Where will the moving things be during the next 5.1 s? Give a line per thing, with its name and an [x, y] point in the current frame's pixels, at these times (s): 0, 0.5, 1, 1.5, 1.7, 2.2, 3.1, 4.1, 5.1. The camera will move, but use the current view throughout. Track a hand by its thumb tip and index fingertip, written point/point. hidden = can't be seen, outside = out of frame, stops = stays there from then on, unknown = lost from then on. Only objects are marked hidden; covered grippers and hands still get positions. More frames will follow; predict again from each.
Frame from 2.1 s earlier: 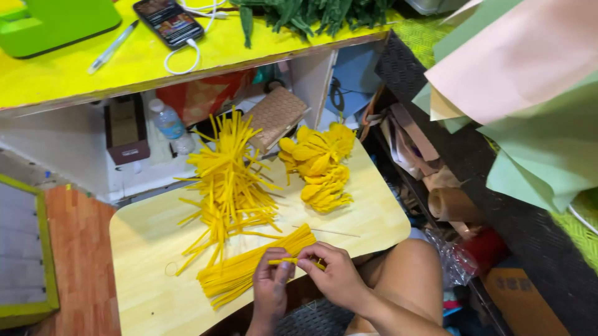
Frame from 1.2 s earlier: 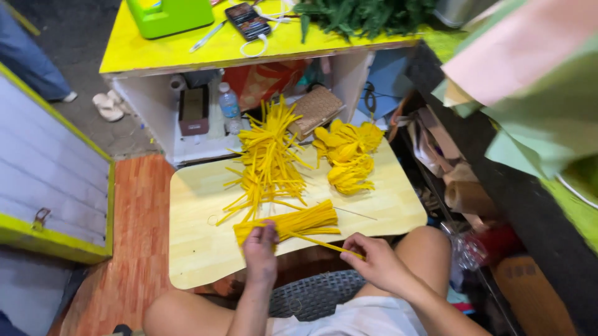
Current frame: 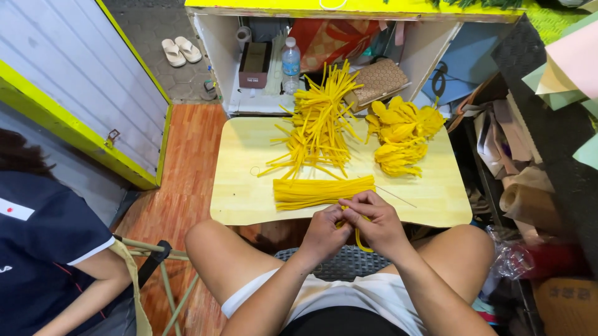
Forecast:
yellow pipe cleaner piece: [353, 229] [367, 201] [377, 205] [376, 199] [353, 210] [341, 214] [359, 214] [353, 228] [354, 234]
left hand: [356, 218]/[359, 220] [357, 214]/[361, 213] [363, 218]/[367, 225] [352, 220]/[353, 224] [343, 220]/[344, 223] [339, 221]/[335, 223] [347, 222]/[333, 224] [344, 231]/[340, 232] [347, 235]/[338, 240]
right hand: [345, 210]/[341, 199] [400, 173]/[392, 170] [428, 161]/[420, 160] [413, 161]/[407, 159] [357, 204]/[357, 198] [346, 218]/[344, 214] [348, 214]/[349, 222] [354, 232]/[350, 233] [361, 234]/[358, 236]

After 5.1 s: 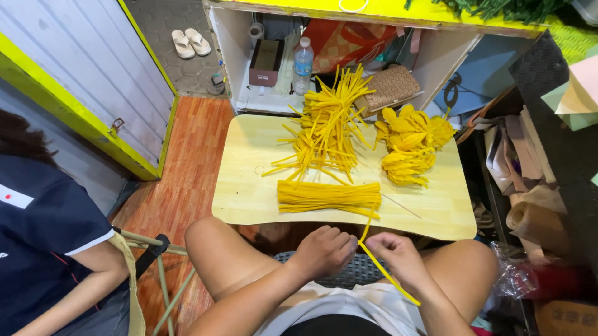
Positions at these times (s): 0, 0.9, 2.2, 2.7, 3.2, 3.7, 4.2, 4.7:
yellow pipe cleaner piece: [362, 243] [367, 184] hidden hidden hidden hidden hidden hidden
small bunch of yellow pipe cleaners: hidden hidden hidden hidden [323, 194] [402, 122] [335, 236] [320, 242]
left hand: [356, 244]/[346, 249] [300, 195]/[305, 194] [318, 226]/[318, 228] [319, 223]/[319, 224] [311, 200]/[314, 193] [313, 192]/[311, 188] [308, 190]/[317, 189] [289, 194]/[300, 197]
right hand: [368, 243]/[364, 244] [372, 182]/[369, 186] [319, 199]/[320, 195] [312, 200]/[315, 198] [322, 193]/[322, 190] [396, 129]/[405, 129] [322, 218]/[324, 221] [325, 245]/[311, 235]

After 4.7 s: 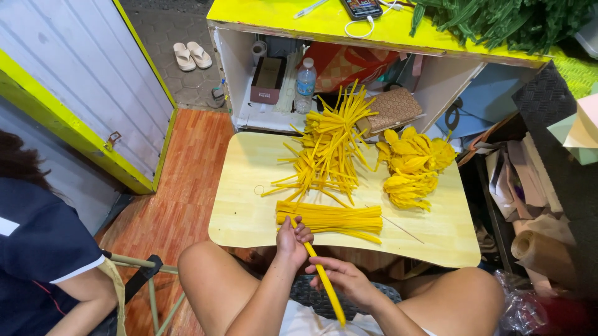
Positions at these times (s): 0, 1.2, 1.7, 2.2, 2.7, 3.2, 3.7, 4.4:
small bunch of yellow pipe cleaners: [319, 268] [316, 249] [317, 255] [315, 256] [317, 254] [317, 257] [317, 259] [323, 269]
left hand: [287, 215]/[299, 219] [301, 222]/[311, 220] [302, 221]/[305, 225] [300, 220]/[300, 227] [300, 220]/[300, 227] [302, 222]/[301, 228] [303, 222]/[301, 228] [320, 232]/[315, 237]
right hand: [324, 273]/[310, 261] [324, 260]/[322, 266] [323, 262]/[317, 263] [320, 264]/[309, 266] [322, 264]/[316, 273] [321, 268]/[317, 261] [321, 271]/[319, 268] [336, 270]/[320, 264]

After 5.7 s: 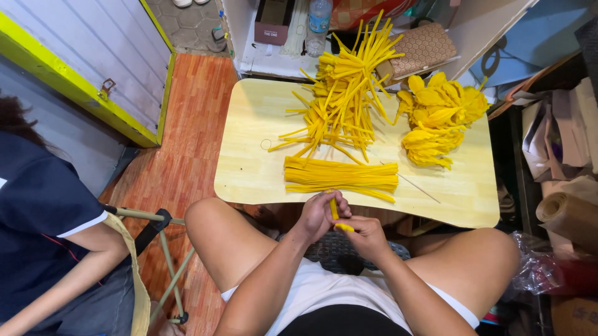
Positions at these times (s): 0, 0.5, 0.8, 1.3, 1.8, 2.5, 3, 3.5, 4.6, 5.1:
small bunch of yellow pipe cleaners: [337, 217] [342, 211] [339, 211] [336, 210] [337, 208] [327, 197] [348, 201] [340, 193] [336, 194] [342, 194]
single yellow pipe cleaner: hidden hidden hidden hidden hidden [348, 190] [348, 189] [404, 169] [361, 218] [364, 216]
left hand: [335, 191]/[339, 197] [343, 200]/[356, 206] [342, 198]/[349, 205] [336, 192]/[343, 202] [336, 189]/[343, 196] [324, 198]/[327, 207] [347, 201]/[352, 203] [337, 196]/[346, 198] [334, 188]/[347, 191] [340, 192]/[350, 193]
right hand: [340, 227]/[332, 221] [339, 224]/[340, 229] [337, 223]/[337, 223] [334, 222]/[335, 214] [338, 220]/[345, 208] [379, 193]/[381, 192] [381, 194]/[381, 194] [427, 182]/[426, 172] [345, 205]/[344, 202] [351, 201]/[349, 201]

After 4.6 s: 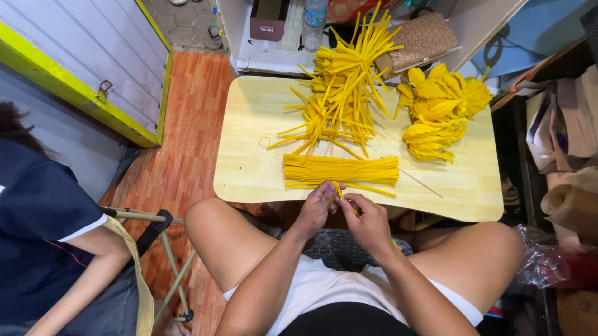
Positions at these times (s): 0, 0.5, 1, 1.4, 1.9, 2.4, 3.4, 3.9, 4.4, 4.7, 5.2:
small bunch of yellow pipe cleaners: [335, 191] [340, 191] [343, 194] [341, 195] [301, 185] [314, 187] [335, 208] [335, 209] [359, 199] [370, 207] [345, 213]
single yellow pipe cleaner: [360, 215] [363, 212] [369, 209] [367, 210] [348, 193] [372, 202] [350, 236] [348, 240] [381, 177] [387, 190] [372, 196]
left hand: [332, 185]/[345, 187] [338, 189]/[348, 189] [343, 195]/[349, 190] [344, 197]/[347, 189] [306, 175]/[313, 174] [328, 182]/[330, 191] [350, 209]/[351, 210] [349, 207]/[353, 205] [362, 195]/[366, 198] [372, 203]/[374, 213] [351, 211]/[353, 215]
right hand: [343, 202]/[342, 199] [349, 198]/[347, 198] [353, 200]/[352, 200] [357, 203]/[358, 195] [396, 211]/[394, 207] [444, 178]/[436, 170] [345, 200]/[344, 194] [347, 198]/[345, 195] [418, 149]/[413, 151] [434, 157]/[428, 160] [387, 186]/[401, 172]

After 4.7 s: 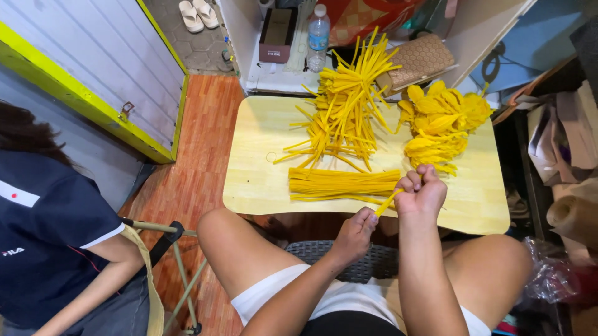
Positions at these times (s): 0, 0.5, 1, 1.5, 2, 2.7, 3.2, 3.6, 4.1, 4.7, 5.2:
small bunch of yellow pipe cleaners: [373, 217] [349, 223] [351, 212] [361, 222] [359, 245] [364, 237] [364, 247] [362, 236] [359, 236] [371, 58] hidden
single yellow pipe cleaner: [389, 201] [373, 205] [370, 203] [374, 218] [392, 255] [371, 235] [376, 255] [367, 232] [364, 232] [386, 64] hidden
left hand: [374, 213]/[377, 224] [354, 221]/[356, 225] [356, 215]/[350, 217] [362, 227]/[357, 220] [369, 245]/[369, 250] [364, 244]/[362, 236] [367, 244]/[368, 255] [362, 239]/[359, 239] [358, 239]/[355, 242] [333, 195]/[335, 196] [325, 205]/[328, 206]
right hand: [435, 168]/[429, 171] [387, 196]/[400, 182] [368, 218]/[375, 215] [365, 216]/[360, 224] [382, 246]/[375, 245] [371, 238]/[368, 238] [376, 244]/[370, 246] [366, 234]/[362, 232] [363, 235]/[366, 239] [392, 71]/[390, 78] [358, 192]/[356, 189]

